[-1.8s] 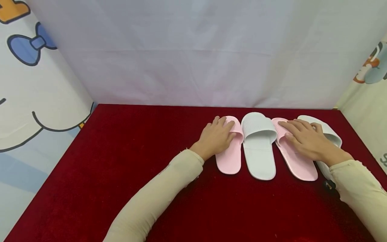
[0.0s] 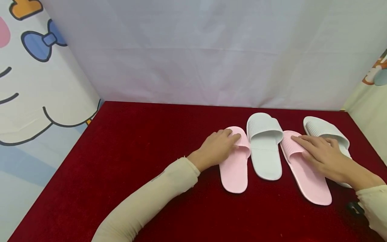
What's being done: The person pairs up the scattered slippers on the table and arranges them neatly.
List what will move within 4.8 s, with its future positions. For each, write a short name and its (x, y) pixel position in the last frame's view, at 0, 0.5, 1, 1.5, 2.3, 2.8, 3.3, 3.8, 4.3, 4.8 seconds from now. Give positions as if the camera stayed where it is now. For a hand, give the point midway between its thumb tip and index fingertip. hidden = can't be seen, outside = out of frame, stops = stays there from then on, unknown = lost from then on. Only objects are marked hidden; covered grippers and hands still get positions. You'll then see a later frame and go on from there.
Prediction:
pink slipper: (235, 159) (233, 168) (232, 169) (231, 171) (212, 174) (214, 175) (215, 178) (212, 178) (203, 177) (194, 176)
pink slipper: (306, 167) (307, 174) (306, 176) (303, 182) (281, 185) (265, 184) (252, 182) (244, 183) (235, 180) (226, 178)
left hand: (233, 141) (231, 147) (229, 150) (228, 151) (208, 153) (210, 154) (211, 156) (209, 157) (201, 155) (194, 154)
right hand: (288, 144) (291, 150) (295, 152) (292, 156) (274, 156) (261, 156) (249, 156) (243, 156) (234, 155) (224, 153)

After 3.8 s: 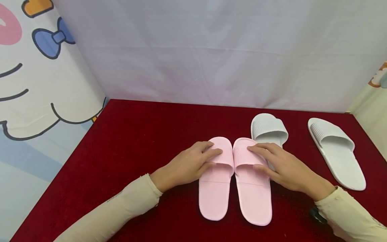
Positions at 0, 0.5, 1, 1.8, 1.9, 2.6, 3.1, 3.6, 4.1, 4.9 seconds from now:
pink slipper: (216, 177) (207, 175) (198, 174) (184, 169) (182, 170) (178, 164) (176, 158) (175, 151) (172, 142) (172, 133)
pink slipper: (252, 180) (243, 177) (234, 175) (218, 171) (217, 171) (210, 164) (209, 159) (206, 152) (203, 143) (200, 133)
left hand: (213, 156) (205, 154) (198, 153) (184, 148) (182, 148) (178, 143) (176, 138) (174, 132) (171, 124) (170, 116)
right hand: (247, 156) (238, 154) (229, 152) (213, 148) (212, 148) (205, 144) (203, 139) (201, 133) (198, 125) (196, 116)

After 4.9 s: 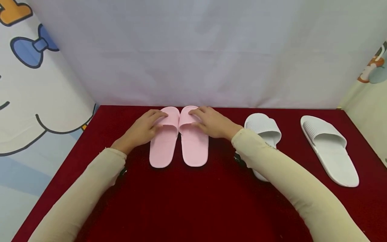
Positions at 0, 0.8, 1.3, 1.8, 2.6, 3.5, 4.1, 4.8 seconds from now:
left hand: (162, 120) (162, 115) (162, 115) (161, 116) (162, 119) (162, 122) (174, 136) (196, 150)
right hand: (189, 119) (187, 114) (184, 116) (184, 118) (184, 119) (191, 130) (201, 150) (223, 152)

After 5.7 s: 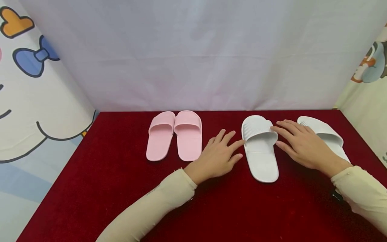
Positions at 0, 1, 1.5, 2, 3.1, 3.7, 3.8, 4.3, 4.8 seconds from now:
white slipper: (261, 148) (261, 148) (261, 148) (260, 149) (262, 152) (258, 154) (260, 156) (268, 163) (264, 169)
white slipper: (330, 145) (330, 145) (326, 151) (325, 151) (320, 154) (313, 156) (312, 157) (305, 164) (301, 170)
left hand: (238, 146) (251, 131) (258, 128) (255, 129) (256, 133) (254, 134) (255, 135) (262, 141) (260, 146)
right hand: (267, 135) (307, 127) (308, 127) (310, 126) (308, 128) (300, 131) (299, 132) (292, 138) (288, 143)

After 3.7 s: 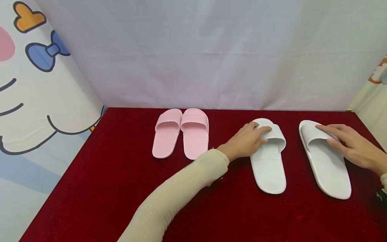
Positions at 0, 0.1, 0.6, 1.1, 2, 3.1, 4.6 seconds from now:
white slipper: (267, 156) (269, 157) (277, 165) (273, 171) (264, 191) (242, 194) (225, 186)
white slipper: (326, 159) (324, 161) (317, 167) (313, 173) (309, 193) (287, 197) (265, 189)
left hand: (262, 134) (263, 135) (270, 142) (268, 147) (260, 164) (239, 168) (223, 161)
right hand: (311, 133) (310, 134) (303, 140) (298, 145) (295, 164) (277, 169) (258, 162)

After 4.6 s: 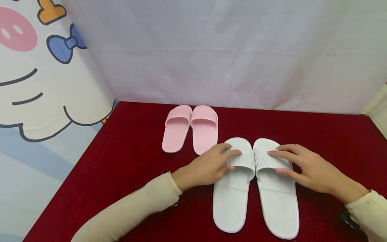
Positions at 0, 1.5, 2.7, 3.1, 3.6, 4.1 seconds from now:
white slipper: (233, 184) (236, 154) (235, 138) (235, 135) stops
white slipper: (276, 187) (275, 156) (270, 141) (270, 139) (267, 137) (266, 138)
left hand: (233, 159) (235, 134) (233, 120) (233, 116) stops
right hand: (268, 161) (265, 134) (262, 121) (260, 119) (258, 119) (257, 120)

